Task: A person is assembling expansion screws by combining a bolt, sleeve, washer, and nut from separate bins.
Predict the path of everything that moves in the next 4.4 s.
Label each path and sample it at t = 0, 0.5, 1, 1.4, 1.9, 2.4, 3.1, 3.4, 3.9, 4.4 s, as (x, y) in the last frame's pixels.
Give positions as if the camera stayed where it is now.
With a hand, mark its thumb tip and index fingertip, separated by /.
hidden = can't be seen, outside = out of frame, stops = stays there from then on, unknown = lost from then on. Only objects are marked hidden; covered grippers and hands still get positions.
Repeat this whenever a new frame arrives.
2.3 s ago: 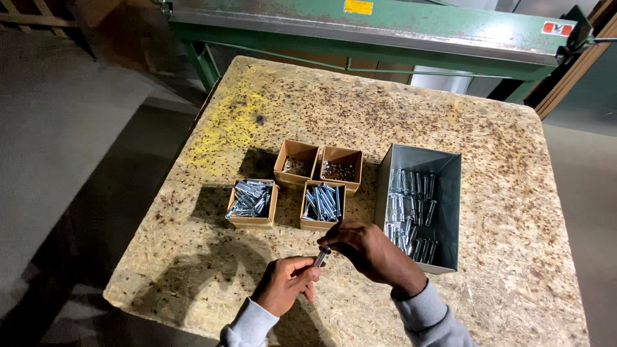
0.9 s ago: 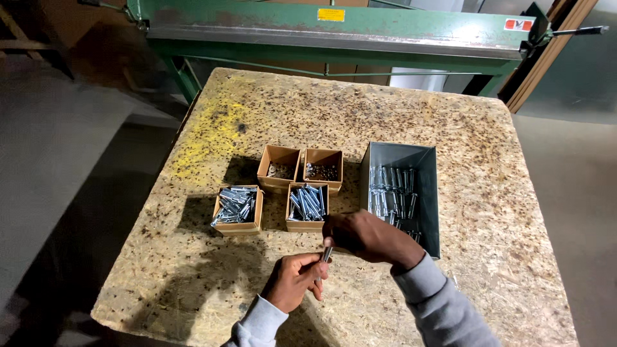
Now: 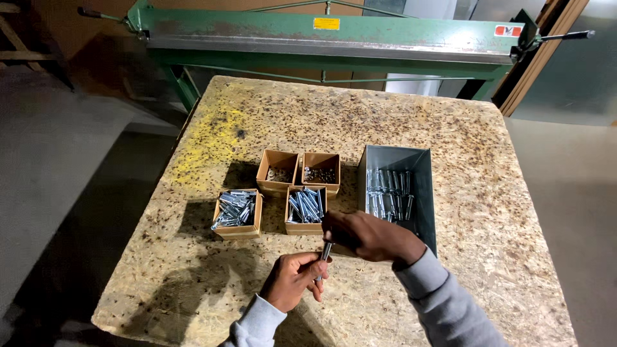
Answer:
assembled steel expansion screw: (326, 252) (320, 242) (321, 247) (319, 247) (333, 256) (393, 201) hidden hidden hidden hidden
threaded steel bolt: hidden hidden hidden hidden hidden hidden hidden hidden (331, 194) (335, 224)
left hand: (327, 263)/(327, 276) (319, 257)/(321, 267) (323, 260)/(319, 269) (317, 260)/(312, 261) (330, 270)/(327, 266) (344, 288)/(343, 273) (268, 308)/(271, 298) (237, 252)/(237, 244) (243, 225)/(245, 219) (274, 214)/(277, 207)
right hand: (342, 244)/(331, 231) (329, 233)/(324, 225) (319, 233)/(330, 243) (318, 230)/(333, 248) (342, 243)/(345, 234) (383, 209)/(393, 209) (343, 185)/(338, 179) (309, 189)/(311, 194) (333, 197)/(340, 189) (353, 224)/(359, 222)

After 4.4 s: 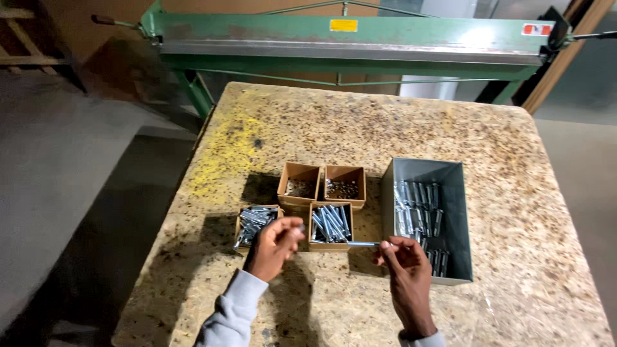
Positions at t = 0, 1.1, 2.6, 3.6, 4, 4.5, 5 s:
threaded steel bolt: (364, 244) (331, 254) (308, 235) (311, 243) (310, 240) (330, 254) (340, 266)
steel expansion sleeve: (300, 228) (317, 239) (308, 235) (311, 243) (310, 240) (330, 254) (340, 266)
small steel washer: hidden hidden (306, 215) (309, 232) (309, 229) (332, 241) (345, 254)
small hex nut: hidden hidden hidden hidden hidden (333, 235) (346, 252)
left hand: (300, 232)/(302, 223) (328, 257)/(337, 253) (307, 248)/(314, 259) (311, 257)/(321, 249) (311, 254)/(321, 246) (328, 267)/(338, 263) (339, 280)/(345, 288)
right hand: (384, 244)/(390, 241) (335, 266)/(340, 265) (315, 218)/(309, 216) (340, 181)/(339, 178) (350, 176)/(343, 179) (341, 242)/(334, 232) (350, 255)/(341, 252)

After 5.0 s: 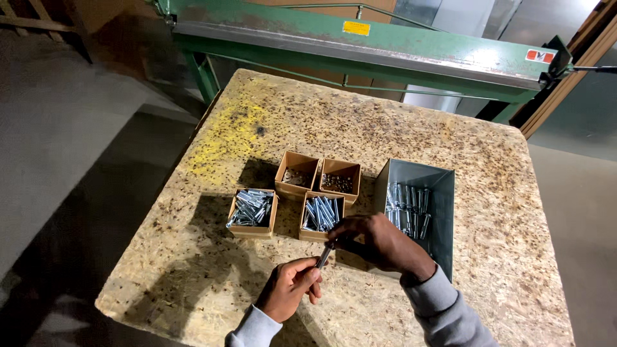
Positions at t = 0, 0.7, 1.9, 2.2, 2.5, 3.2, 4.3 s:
threaded steel bolt: (324, 256) (333, 254) (338, 250) (340, 246) (342, 249) (343, 245) (369, 268)
steel expansion sleeve: (324, 256) (333, 254) (338, 250) (340, 246) (342, 249) (343, 245) (369, 268)
small hex nut: (332, 241) (339, 239) (345, 234) (348, 231) (351, 234) hidden hidden
left hand: (321, 269)/(326, 278) (330, 269)/(334, 280) (336, 266)/(343, 264) (337, 261)/(342, 263) (340, 265)/(344, 266) (340, 261)/(341, 271) (368, 291)/(357, 275)
right hand: (335, 244)/(327, 240) (340, 226)/(348, 232) (362, 241)/(362, 230) (349, 225)/(341, 214) (344, 228)/(364, 239) (351, 228)/(348, 230) (375, 261)/(366, 266)

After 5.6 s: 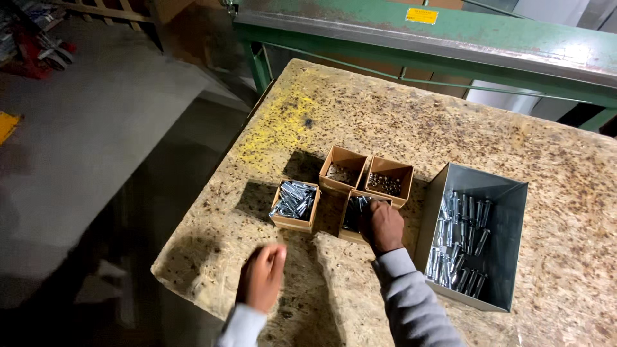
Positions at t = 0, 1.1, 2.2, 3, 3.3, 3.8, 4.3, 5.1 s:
threaded steel bolt: hidden (344, 285) (402, 265) (395, 225) (401, 232) (398, 232) (390, 230) (388, 247)
steel expansion sleeve: hidden (307, 206) (404, 243) (397, 221) (402, 231) (398, 232) (390, 230) (388, 247)
small steel washer: hidden hidden hidden hidden hidden (352, 177) (390, 210) (388, 232)
left hand: (282, 252)/(287, 251) (298, 209)/(305, 199) (403, 248)/(412, 254) (376, 195)/(378, 206) (339, 181)/(340, 176) (351, 181)/(352, 176) (386, 218)/(394, 207) (391, 237)/(393, 222)
right hand: (359, 213)/(374, 213) (344, 290)/(342, 291) (398, 284)/(407, 266) (393, 243)/(395, 233) (396, 249)/(406, 247) (394, 253)/(401, 242) (391, 256)/(395, 243) (390, 268)/(393, 253)

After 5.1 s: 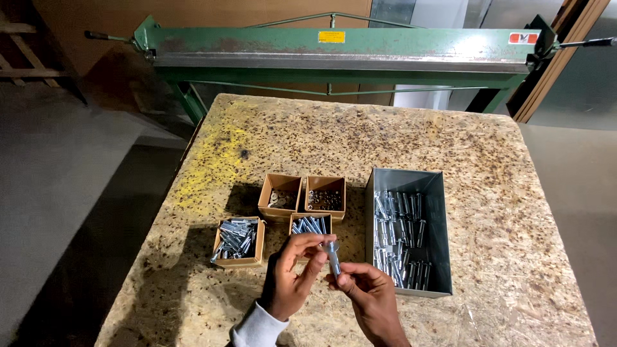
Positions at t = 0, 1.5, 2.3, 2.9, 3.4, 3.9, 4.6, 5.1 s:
threaded steel bolt: (334, 262) (367, 249) (346, 254) (350, 253) (351, 251) (348, 251) (347, 255) (350, 256)
steel expansion sleeve: (334, 262) (367, 249) (346, 254) (350, 253) (351, 251) (348, 251) (347, 255) (350, 256)
small steel washer: (331, 247) (366, 236) (343, 241) (348, 240) (349, 237) (345, 237) (345, 238) (348, 241)
left hand: (325, 255)/(325, 240) (328, 202)/(325, 199) (344, 240)/(343, 237) (349, 240)/(350, 232) (346, 235)/(358, 230) (334, 228)/(350, 232) (341, 236)/(346, 233) (335, 230)/(353, 229)
right hand: (339, 282)/(339, 266) (369, 266)/(371, 256) (352, 275)/(352, 262) (354, 275)/(356, 261) (355, 274)/(358, 260) (352, 274)/(355, 260) (351, 276)/(352, 262) (355, 275)/(357, 260)

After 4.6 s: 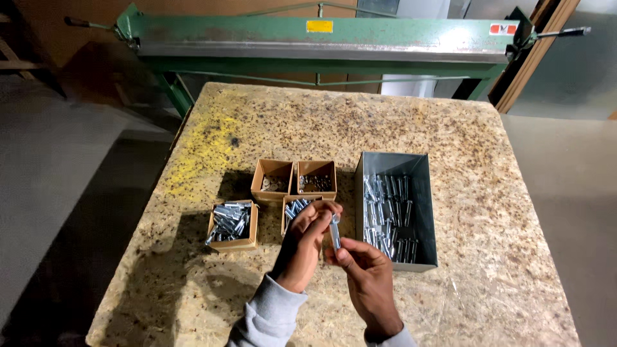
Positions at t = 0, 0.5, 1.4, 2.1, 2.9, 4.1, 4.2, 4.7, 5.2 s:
threaded steel bolt: (335, 235) (338, 236) (337, 242) (343, 246) (346, 246) (339, 275) (340, 273) (338, 272) (389, 230)
steel expansion sleeve: (335, 235) (338, 236) (337, 242) (343, 246) (346, 245) (339, 275) (340, 273) (338, 272) (389, 230)
small steel washer: (334, 220) (337, 222) hidden hidden (344, 231) hidden hidden (336, 255) hidden
small hex nut: (334, 216) (335, 219) (333, 226) (329, 230) (343, 227) hidden hidden (335, 251) hidden
left hand: (329, 215)/(334, 213) (323, 209)/(341, 208) (332, 224)/(336, 223) (329, 231)/(328, 225) (334, 241)/(346, 236) (334, 281)/(341, 280) (340, 282)/(343, 279) (340, 268)/(341, 267) (327, 274)/(330, 264)
right hand: (340, 254)/(341, 242) (343, 254)/(346, 240) (344, 263)/(345, 248) (342, 265)/(349, 247) (354, 262)/(339, 257) (343, 264)/(349, 267) (342, 264)/(355, 274) (347, 277)/(341, 276) (385, 247)/(390, 238)

